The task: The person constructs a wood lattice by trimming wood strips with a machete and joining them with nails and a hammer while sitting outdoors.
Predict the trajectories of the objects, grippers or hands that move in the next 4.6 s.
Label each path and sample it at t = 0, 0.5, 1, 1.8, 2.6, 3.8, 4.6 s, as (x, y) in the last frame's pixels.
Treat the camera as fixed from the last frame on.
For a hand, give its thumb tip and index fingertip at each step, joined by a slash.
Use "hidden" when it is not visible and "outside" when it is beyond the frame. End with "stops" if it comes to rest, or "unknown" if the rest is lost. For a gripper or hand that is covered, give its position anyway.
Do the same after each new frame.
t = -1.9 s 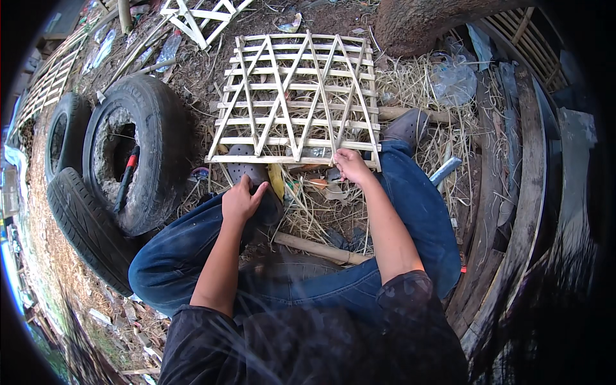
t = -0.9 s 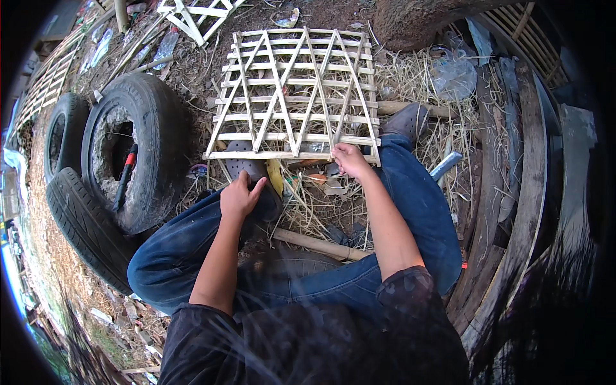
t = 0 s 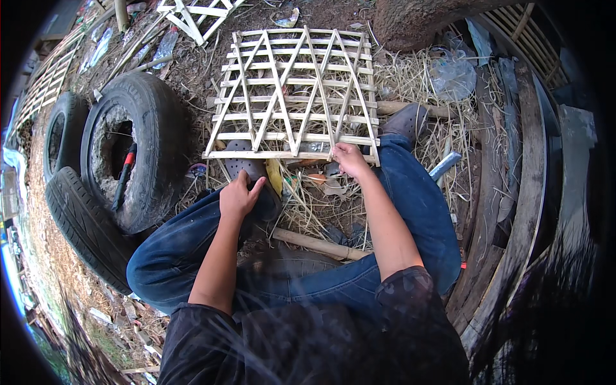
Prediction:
wood lattice panel: (294, 91) (293, 92) (293, 92) (294, 91) (300, 92) (312, 98) (318, 95)
thin wood strip: (321, 88) (320, 89) (320, 89) (317, 84) (322, 87) (316, 87) (312, 78)
right hand: (332, 147)/(330, 150) (330, 149)/(329, 152) (329, 149)/(328, 152) (329, 155)/(329, 158) (332, 156)/(331, 159) (430, 240)/(433, 242) (429, 197)/(429, 194)

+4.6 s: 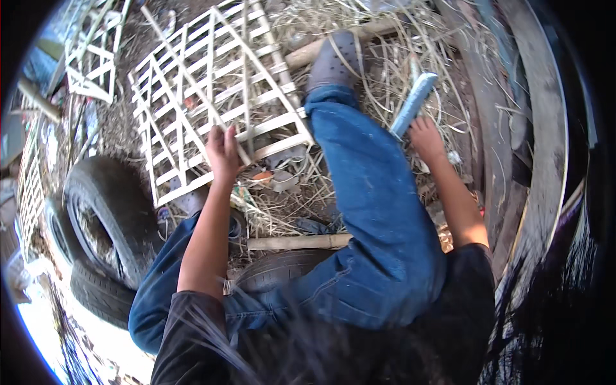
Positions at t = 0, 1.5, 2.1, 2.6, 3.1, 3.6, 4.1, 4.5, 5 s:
wood lattice panel: (212, 96) (192, 110) (191, 111) (189, 119) (189, 119) (191, 121) (189, 120) (190, 124) (195, 124)
hammer: hidden (493, 162) (486, 126) (305, 167) (299, 159) (296, 153) (292, 158) (293, 171) (292, 155)
thin wood strip: (194, 85) (215, 90) (215, 89) (218, 90) (220, 90) (222, 94) (220, 90) (222, 93) (223, 99)
left hand: (231, 127)/(230, 136) (247, 124)/(241, 133) (248, 123)/(240, 134) (249, 124)/(241, 130) (249, 124)/(242, 129) (250, 124)/(241, 132) (250, 123)/(243, 129) (249, 124)/(241, 130) (247, 125)/(238, 135)
right hand: (416, 138)/(415, 132) (495, 177)/(503, 162) (474, 145)/(484, 121) (301, 180)/(301, 163) (295, 171)/(295, 156) (296, 164)/(297, 150) (292, 170)/(293, 155) (289, 181)/(290, 167) (291, 161)/(281, 148)

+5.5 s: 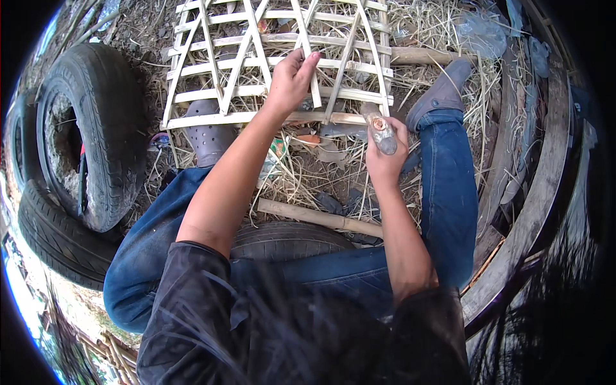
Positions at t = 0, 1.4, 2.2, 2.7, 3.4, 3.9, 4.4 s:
wood lattice panel: (279, 46) (272, 38) (265, 44) (261, 40) (252, 41) stops
hammer: (383, 138) (382, 120) (387, 121) (393, 123) (344, 118) (339, 121) (334, 128)
thin wood strip: (305, 40) (242, 58) (306, 40) (307, 35) (312, 25) (313, 16) (313, 14)
left hand: (316, 55)/(317, 68) (271, 129)/(275, 125) (316, 65)/(302, 73) (316, 64)/(301, 74) (321, 65)/(306, 69) stops
right hand: (373, 135)/(377, 125) (368, 109)/(371, 105) (371, 115)/(375, 111) (377, 118)/(384, 118) (327, 123)/(332, 122) (332, 130)/(340, 128) (333, 142)/(340, 132)

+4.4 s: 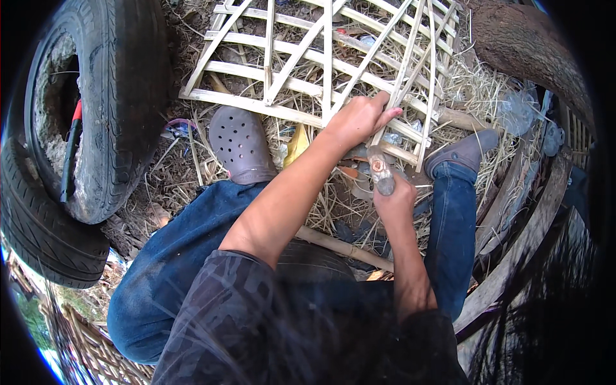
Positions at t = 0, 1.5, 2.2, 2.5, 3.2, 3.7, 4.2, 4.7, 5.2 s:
wood lattice panel: (332, 53) (329, 61) (326, 61) (324, 59) (326, 66) stops
hammer: (382, 173) (397, 175) (407, 174) (411, 183) (417, 192) (429, 208) (419, 187) (410, 171) (404, 174)
thin wood strip: (406, 58) (409, 65) (412, 62) (418, 59) (429, 67) (432, 70) (423, 67) (407, 64) (402, 63)
left hand: (398, 113)/(380, 108) (400, 116)/(382, 108) (406, 114)/(394, 105) (419, 113)/(410, 109) (433, 85)/(422, 112) (436, 89)/(422, 111) (430, 85)/(416, 108) (422, 80)/(412, 102) (416, 79)/(406, 102)
right hand: (377, 186)/(386, 180) (385, 176)/(390, 168) (393, 177)/(393, 173) (395, 181)/(398, 174) (398, 181)/(399, 176) (401, 184)/(403, 179) (399, 178)/(402, 171) (399, 176)/(403, 170) (390, 178)/(393, 174)

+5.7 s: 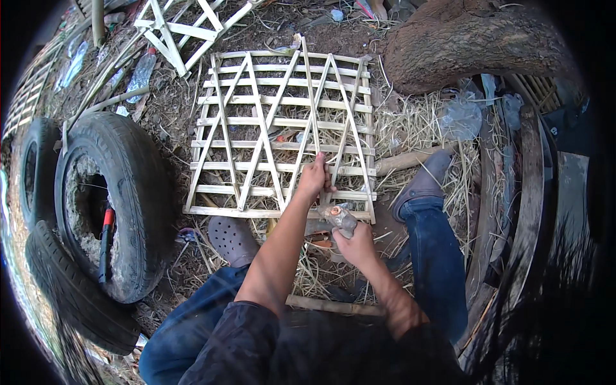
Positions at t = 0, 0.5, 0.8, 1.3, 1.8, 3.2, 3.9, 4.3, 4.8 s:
wood lattice panel: (284, 130) (284, 130) (284, 130) (284, 130) (284, 129) (264, 139) (165, 240) (147, 223) (184, 230)
hammer: (343, 223) (354, 217) (351, 216) (340, 221) (381, 221) (354, 278) stops
thin wood strip: (314, 116) (306, 128) (309, 129) (314, 132) (314, 132) (279, 135) (173, 237) (160, 225) (174, 208)
left hand: (321, 152)/(326, 171) (315, 149)/(308, 160) (317, 157)/(304, 156) (295, 195)/(291, 183) (323, 228)/(306, 191) (263, 202)/(248, 155) (84, 303)/(74, 269) (70, 292)/(57, 266) (77, 291)/(51, 248)
right hand: (334, 230)/(337, 227) (341, 220)/(345, 221) (339, 219)/(342, 219) (333, 222)/(336, 219) (365, 215)/(368, 220) (376, 176)/(367, 176) (300, 180)/(310, 186) (237, 187)/(244, 191) (286, 177)/(284, 180)

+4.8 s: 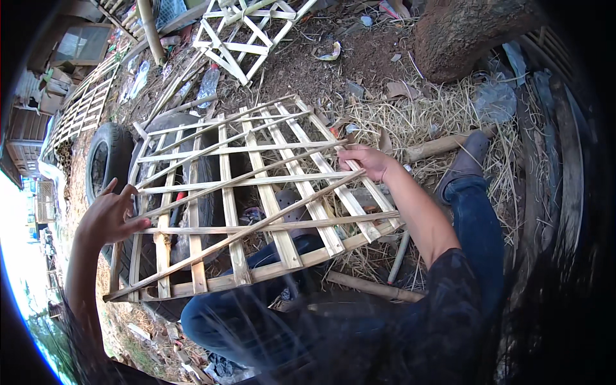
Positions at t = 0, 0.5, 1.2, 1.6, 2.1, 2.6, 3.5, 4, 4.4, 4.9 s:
wood lattice panel: (252, 197) (293, 148) (349, 144) (335, 94) (322, 76) (341, 132) (353, 144) stops
thin wood strip: (245, 176) (293, 168) (338, 141) (334, 140) (329, 138) (326, 137) (330, 144) (333, 144) stops
left hand: (148, 224)/(133, 193) (184, 133)/(165, 96) (199, 299)/(186, 256) (211, 287)/(196, 247) (209, 288)/(201, 247) (247, 274)/(234, 248) (353, 250)/(343, 236) (362, 198)/(359, 181) (369, 186)/(368, 178) (367, 184)/(367, 179)
right hand: (339, 154)/(338, 157) (392, 220)/(384, 204) (353, 198)/(354, 197) (320, 87)/(322, 88) (318, 63)/(317, 64) (357, 202)/(359, 200) (372, 202)/(370, 203) (382, 199)/(385, 190) (379, 199)/(382, 192) (382, 196)/(381, 195)

